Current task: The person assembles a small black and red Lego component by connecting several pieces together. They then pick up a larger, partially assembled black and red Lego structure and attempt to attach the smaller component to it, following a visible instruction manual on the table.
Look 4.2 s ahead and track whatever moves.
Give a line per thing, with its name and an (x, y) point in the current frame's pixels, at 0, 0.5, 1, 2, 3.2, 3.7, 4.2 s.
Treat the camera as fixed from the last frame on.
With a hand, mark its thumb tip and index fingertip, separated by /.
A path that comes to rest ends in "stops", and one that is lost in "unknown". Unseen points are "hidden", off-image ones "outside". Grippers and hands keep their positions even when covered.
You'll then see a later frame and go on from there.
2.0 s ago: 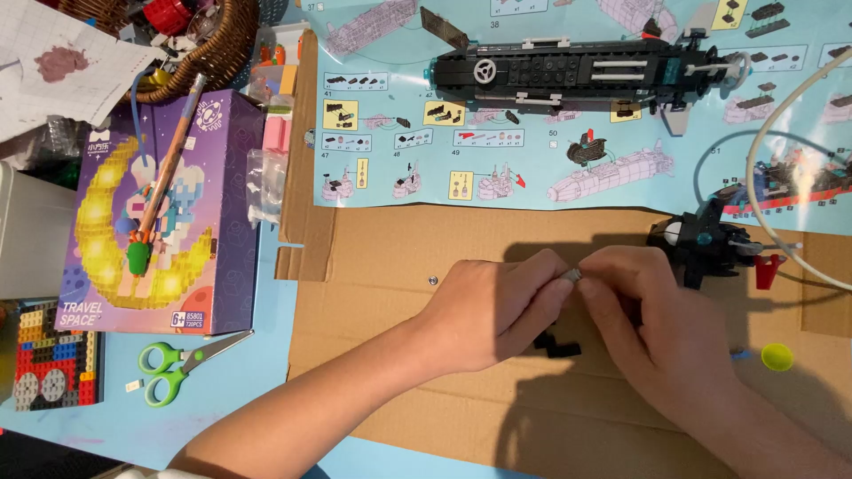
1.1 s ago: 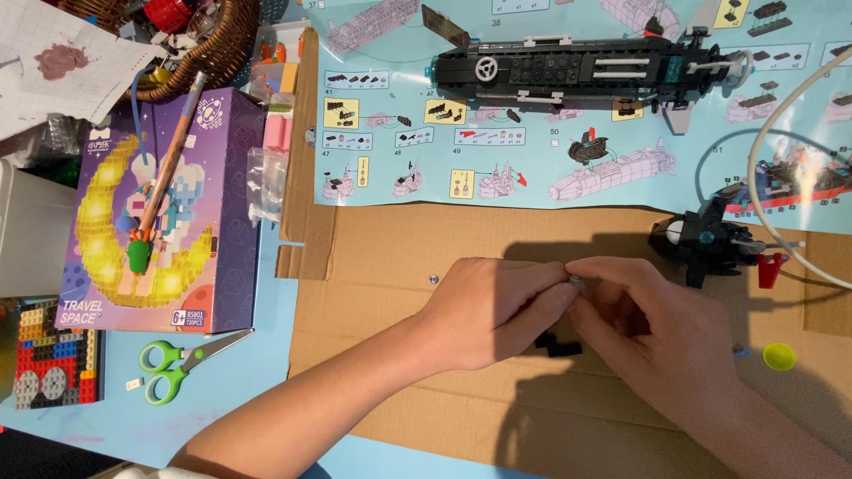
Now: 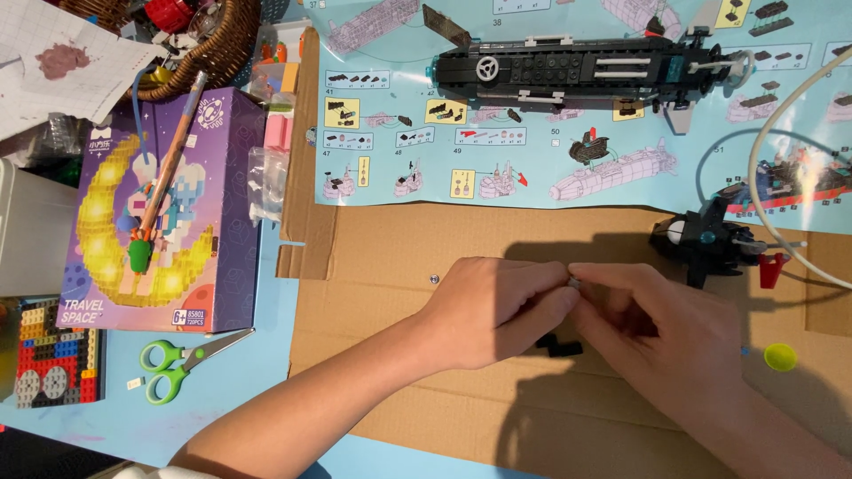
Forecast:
small light grey Lego piece: (574, 282) (570, 281) (570, 281) (564, 259) (522, 445) hidden hidden
tiny round black Lego stud: (434, 279) (434, 279) (434, 279) (434, 279) (434, 279) (473, 284) (531, 268)
left hand: (565, 291)/(542, 307) (562, 288)/(544, 304) (560, 286)/(541, 309) (552, 269)/(553, 294) (440, 228)/(435, 191) (470, 290)/(472, 271) (497, 282)/(500, 241)
right hand: (579, 301)/(579, 267) (576, 304)/(574, 270) (576, 300)/(575, 266) (568, 305)/(575, 248) (526, 436)/(525, 425) outside/(518, 466) (527, 474)/(529, 458)

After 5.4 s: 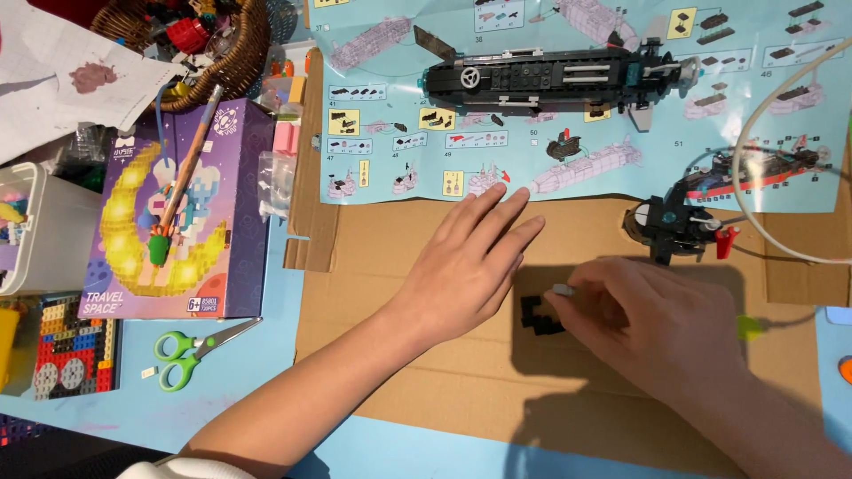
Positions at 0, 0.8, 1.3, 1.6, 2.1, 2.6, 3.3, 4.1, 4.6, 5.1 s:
small light grey Lego piece: (563, 289) hidden hidden (595, 288) (607, 279) (606, 260) (589, 255) (601, 246) (600, 244) (696, 192)
black Lego tower assembly with red flag: (675, 224) (675, 224) (654, 240) (573, 258) (551, 250) (547, 245) (557, 248) (562, 247) (561, 245) (534, 212)
left hand: (516, 255)/(537, 220) (640, 266)/(636, 195) (640, 266)/(627, 220) (569, 294)/(565, 236) (537, 261)/(549, 220) (535, 262)/(542, 215) (548, 276)/(555, 223) (547, 281)/(551, 218) (545, 272)/(551, 216) (504, 222)/(508, 175)
right hand: (555, 293)/(584, 287) (541, 366)/(547, 362) (581, 331)/(585, 322) (590, 289)/(595, 273) (599, 281)/(606, 264) (599, 254)/(605, 244) (595, 260)/(595, 241) (602, 255)/(601, 233) (601, 257)/(588, 227) (693, 203)/(695, 174)

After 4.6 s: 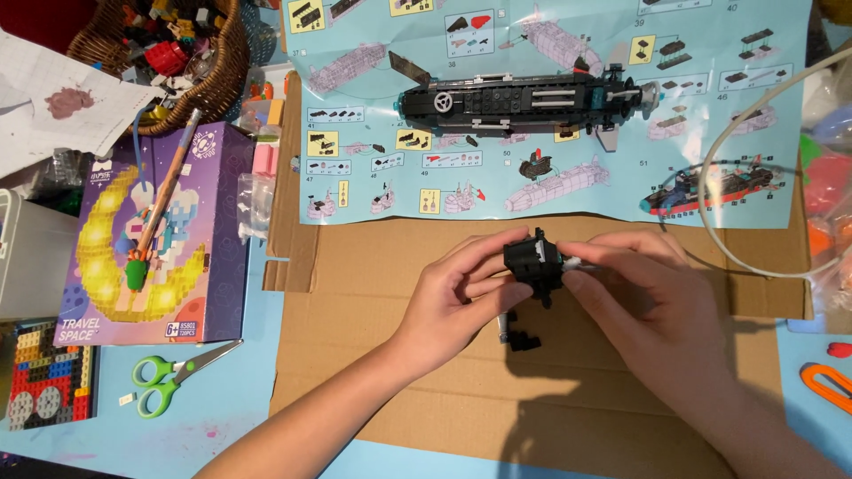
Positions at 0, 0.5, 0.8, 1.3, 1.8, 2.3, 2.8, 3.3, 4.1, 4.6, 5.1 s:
small light grey Lego piece: (572, 263) (661, 213) (660, 225) (567, 263) (561, 264) (562, 268) (561, 264) (555, 266) (542, 269) (534, 263) (538, 259)
black Lego tower assembly with red flag: (535, 265) (508, 233) (508, 239) (524, 256) (534, 261) (536, 262) (537, 256) (532, 250) (524, 246) (516, 241) (517, 236)
left hand: (521, 292)/(525, 236) (479, 243)/(483, 196) (485, 248)/(488, 198) (500, 267)/(513, 219) (512, 272)/(522, 226) (514, 274)/(522, 229) (510, 266)/(523, 217) (503, 256)/(521, 206) (521, 262)/(514, 241) (516, 257)/(507, 239) (509, 256)/(496, 234)
right hand: (573, 277)/(560, 247) (658, 224)/(660, 195) (653, 232)/(655, 216) (573, 270)/(571, 255) (568, 272)/(562, 260) (568, 272)/(560, 268) (568, 271)/(565, 260) (560, 275)/(557, 262) (542, 271)/(552, 271) (537, 265)/(543, 261) (536, 267)/(542, 243)

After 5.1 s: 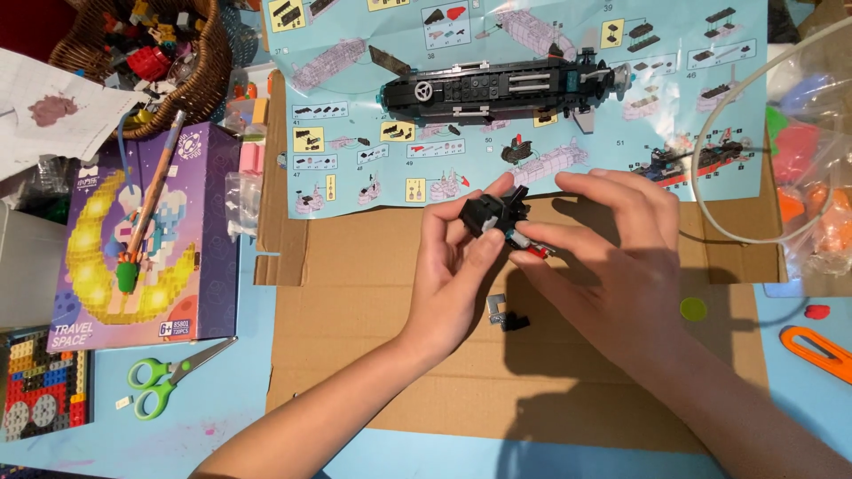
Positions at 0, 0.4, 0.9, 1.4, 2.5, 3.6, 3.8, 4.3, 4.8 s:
small light grey Lego piece: (519, 239) (530, 247) (527, 240) (516, 203) (527, 209) (531, 212) (531, 213) (527, 207) (558, 214)
black Lego tower assembly with red flag: (498, 218) (507, 227) (506, 220) (499, 209) (523, 217) (520, 218) (520, 218) (525, 221) (547, 218)
left hand: (492, 239)/(478, 218) (503, 265)/(474, 241) (495, 246)/(481, 212) (466, 212)/(461, 208) (508, 237)/(485, 225) (509, 239)/(480, 230) (509, 242)/(481, 226) (504, 234)/(485, 229) (525, 260)/(506, 251)
right hand: (518, 248)/(522, 224) (530, 243)/(546, 251) (509, 254)/(533, 219) (599, 213)/(581, 186) (585, 222)/(565, 182) (554, 240)/(533, 215) (566, 235)/(546, 203) (577, 226)/(579, 176) (565, 241)/(581, 176)

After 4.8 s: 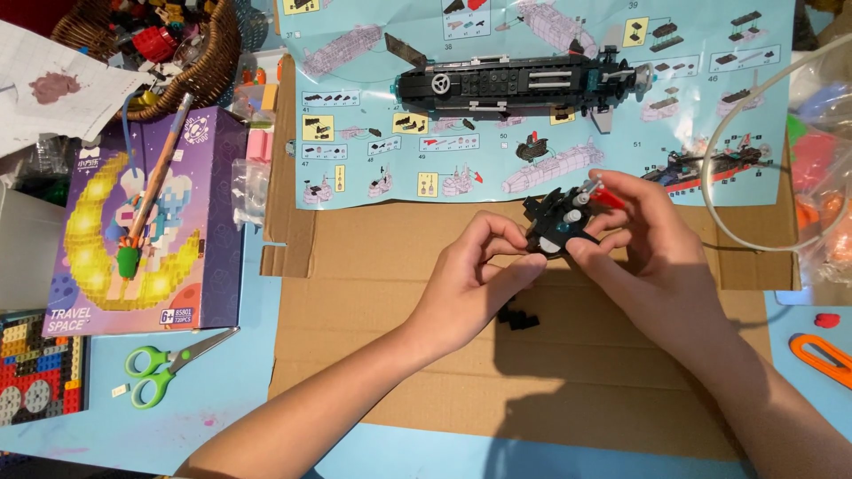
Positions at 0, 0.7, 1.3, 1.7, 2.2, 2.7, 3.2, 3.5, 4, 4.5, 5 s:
small light grey Lego piece: (572, 216) (571, 231) (559, 234) (548, 241) (551, 239) (550, 239) (549, 241) (547, 243) stops
black Lego tower assembly with red flag: (560, 220) (561, 229) (553, 231) (544, 241) (549, 241) (549, 241) (548, 244) stops
left hand: (538, 261)/(518, 251) (539, 291)/(535, 266) (532, 276)/(528, 231) (538, 282)/(534, 251) (534, 286)/(542, 233) (539, 281)/(532, 217) (538, 279)/(531, 236) (543, 283)/(528, 239) (539, 285)/(529, 232) (568, 294)/(565, 208) (572, 214)/(559, 211)
right hand: (578, 243)/(596, 178) (576, 246)/(582, 193) (585, 243)/(580, 203) (581, 245)/(572, 208) (651, 212)/(623, 179) (585, 224)/(582, 203) (572, 212)/(581, 209) (571, 221)/(560, 210) (686, 264)/(672, 252) (693, 336)/(676, 308) (689, 319)/(668, 301)

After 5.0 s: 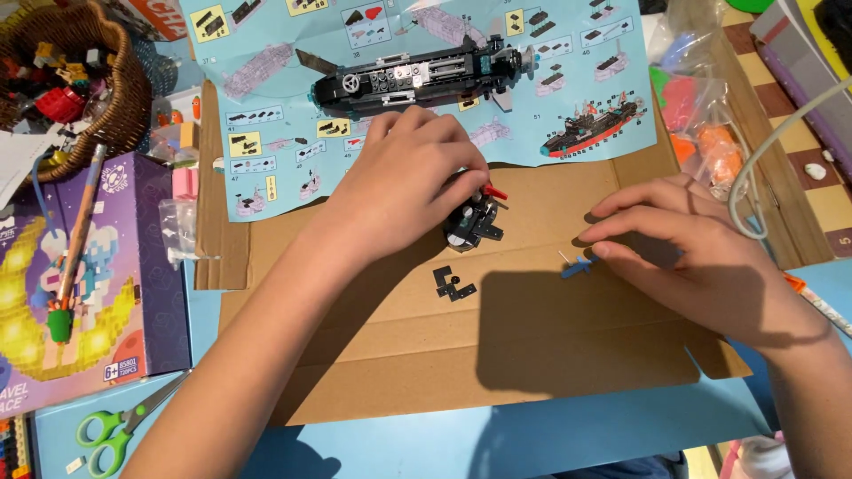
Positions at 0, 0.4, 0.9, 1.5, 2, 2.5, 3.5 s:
thin grey Lego rod: (564, 258) (564, 258) (564, 258) (564, 258) (561, 253) (557, 248) (579, 224)
left hand: (485, 176)/(478, 179) (484, 157)/(480, 172) (472, 158)/(480, 180) (411, 198)/(411, 174) (399, 234)/(397, 221) (393, 233)/(393, 216) (377, 230)/(369, 191)
right hand: (604, 252)/(583, 239) (602, 257)/(581, 247) (602, 261)/(580, 251) (613, 271)/(595, 251) (563, 254)/(557, 244) (544, 252)/(559, 250) (597, 230)/(585, 213)

